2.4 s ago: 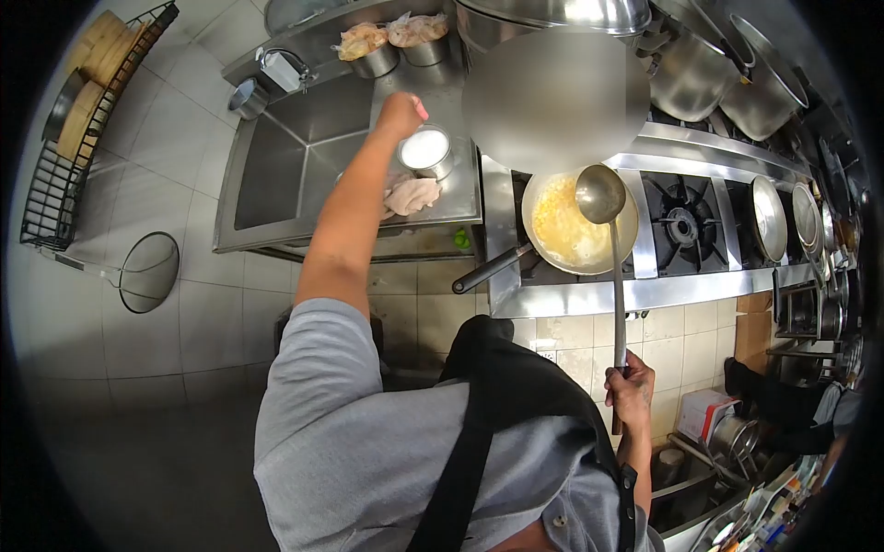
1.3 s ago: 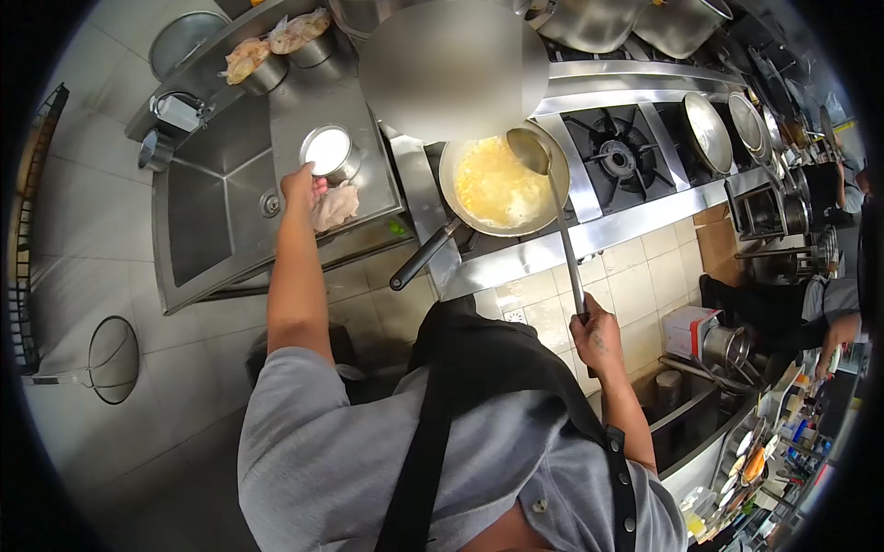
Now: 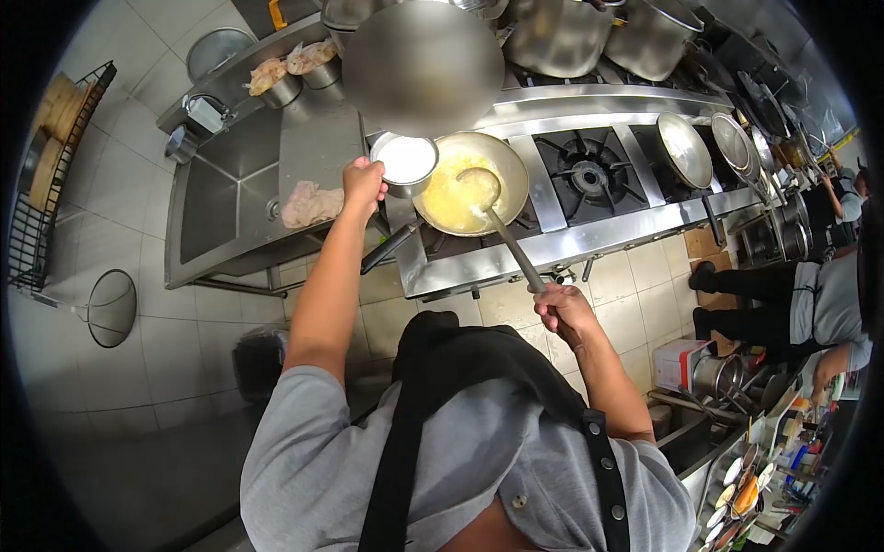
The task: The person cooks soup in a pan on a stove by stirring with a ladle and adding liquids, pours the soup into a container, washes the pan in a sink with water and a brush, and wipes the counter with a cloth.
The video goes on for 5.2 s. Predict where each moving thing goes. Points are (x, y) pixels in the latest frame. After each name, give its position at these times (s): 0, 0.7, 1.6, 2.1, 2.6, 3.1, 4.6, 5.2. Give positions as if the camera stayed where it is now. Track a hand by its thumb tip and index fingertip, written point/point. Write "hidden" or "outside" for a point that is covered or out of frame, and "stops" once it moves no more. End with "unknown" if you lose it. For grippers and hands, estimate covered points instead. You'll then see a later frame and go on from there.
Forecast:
steel cup of white liquid: (406, 161) (427, 150) (435, 140) (433, 140) (433, 141) (433, 141) hidden (432, 139)
left hand: (382, 167)/(377, 169) (404, 149)/(398, 153) (412, 140)/(406, 143) stops
right hand: (538, 300)/(533, 300) (535, 301)/(536, 300) (528, 305)/(528, 305) (525, 300)/(520, 294) (520, 307)/(516, 303) (524, 302)/(523, 300) (518, 305)/(512, 297) (518, 304)/(513, 304)

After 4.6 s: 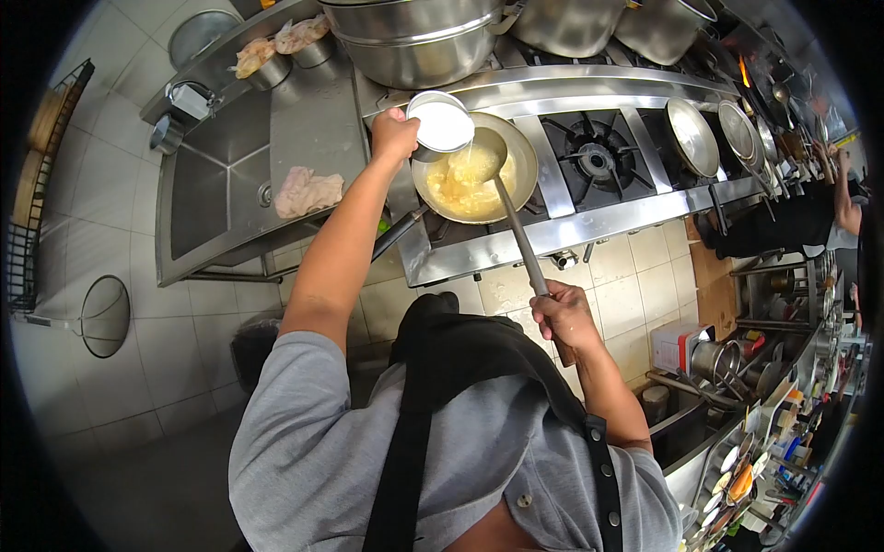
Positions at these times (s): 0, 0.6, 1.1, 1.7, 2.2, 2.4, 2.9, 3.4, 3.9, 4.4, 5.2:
long metal ladle with wooden handle: (515, 225) (506, 235) (527, 218) (510, 231) (534, 213) (524, 232) (527, 219) (507, 226) (496, 251) hidden hidden
steel cup of white liquid: hidden (440, 123) (442, 125) (443, 122) (437, 120) (435, 122) (431, 122) (445, 108) (577, 142) (737, 322) (768, 427)
right hand: (534, 303)/(528, 294) (534, 301)/(528, 301) (537, 300)/(537, 298) (539, 301)/(532, 295) (549, 291)/(552, 283) (533, 303)/(532, 297) (537, 301)/(535, 298) (516, 300)/(516, 294) (550, 305)/(521, 291) (643, 429)/(642, 418) (686, 542)/outside

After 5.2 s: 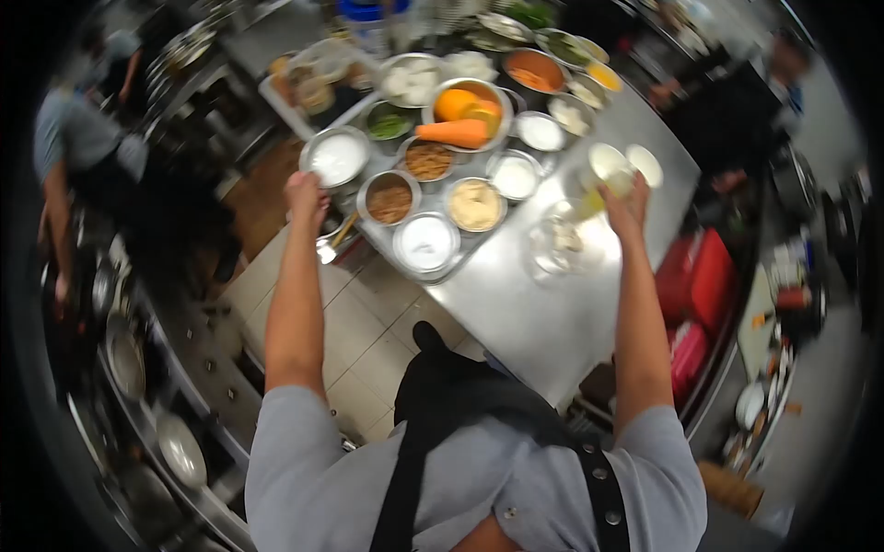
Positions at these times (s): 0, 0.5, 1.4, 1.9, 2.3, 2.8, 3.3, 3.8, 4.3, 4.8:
squeeze bottle of yellow liquid: (608, 190) (614, 190) outside outside outside outside outside outside outside outside
left hand: (317, 174)/(313, 175) (297, 188)/(300, 205) outside outside outside outside outside outside outside outside
right hand: (601, 186)/(636, 170) (615, 191)/(634, 171) outside outside outside outside stops

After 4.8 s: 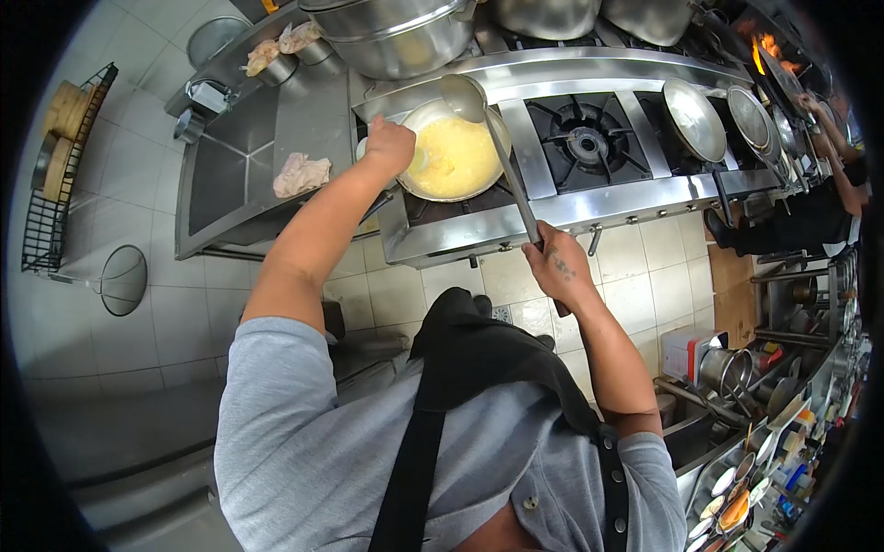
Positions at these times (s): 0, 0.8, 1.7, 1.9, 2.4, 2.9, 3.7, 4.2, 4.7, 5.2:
long metal ladle with wooden handle: (517, 179) (516, 178) (515, 173) (514, 174) (512, 176) (503, 180) (486, 206) (464, 182) stops
squeeze bottle of yellow liquid: (391, 153) (384, 154) (412, 127) (423, 137) (395, 115) (391, 157) (409, 147) (650, 367) outside outside
left hand: (398, 146)/(398, 147) (389, 149)/(388, 148) (415, 120)/(412, 119) (427, 131)/(425, 132) (398, 113)/(397, 111) (402, 171)/(388, 157) (428, 158)/(418, 142) (627, 388)/(651, 346) (587, 354)/(588, 339) (539, 343)/(530, 336)

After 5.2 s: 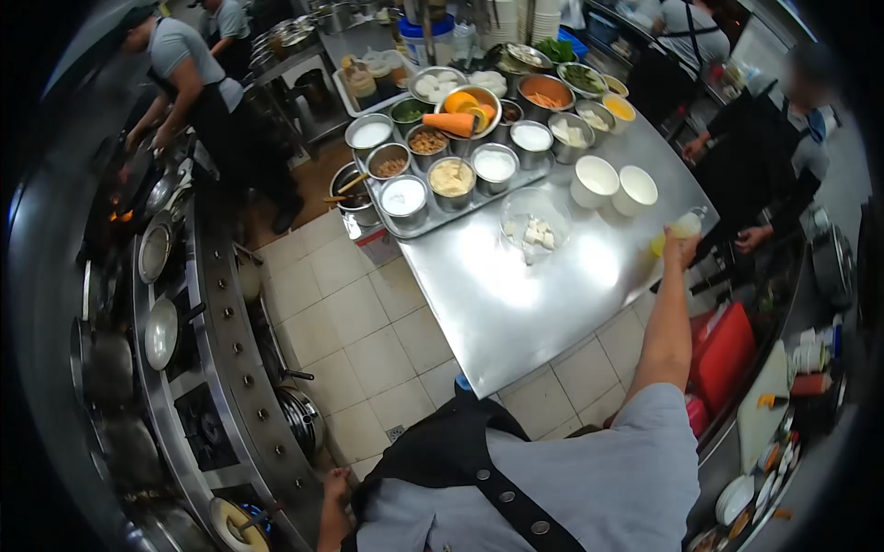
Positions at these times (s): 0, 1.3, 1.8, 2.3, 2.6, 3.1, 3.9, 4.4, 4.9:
long metal ladle with wooden handle: (257, 519) (256, 511) (243, 517) (239, 514) (233, 512) (225, 508) (219, 515) (246, 520) (249, 518)
left hand: (346, 464)/(347, 468) outside outside outside outside outside (294, 548)/(302, 551) (291, 544)/(302, 548) (360, 549)/(369, 541)
right hand: (665, 224)/(690, 229) (275, 521)/(256, 508) (255, 522)/(246, 517) (244, 508)/(237, 502) (242, 513)/(240, 507) (232, 505)/(228, 501) (240, 514)/(232, 508) (265, 517)/(252, 508) (308, 418)/(319, 413)

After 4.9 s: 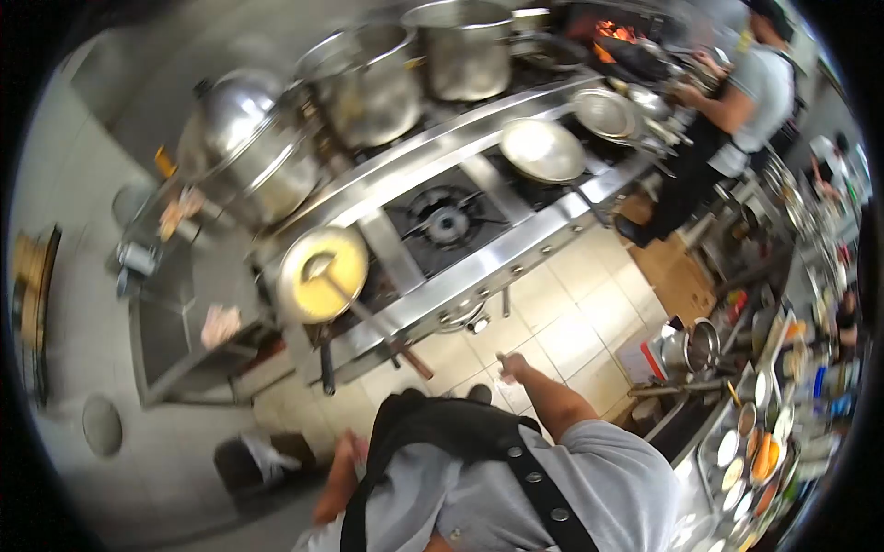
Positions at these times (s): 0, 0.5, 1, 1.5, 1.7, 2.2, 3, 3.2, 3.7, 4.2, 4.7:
left hand: (345, 425)/(360, 436) (365, 404)/(366, 407) (379, 436)/(376, 438) (372, 470)/(375, 474) (369, 458)/(370, 462) (375, 465)/(375, 474) (378, 471)/(377, 476) (377, 464)/(377, 471) stops
right hand: (496, 355)/(500, 363) (518, 380)/(527, 389) (510, 409)/(506, 395) (519, 407)/(526, 399) (585, 441)/(595, 434) (587, 480)/(599, 478) (593, 507)/(601, 507) stops

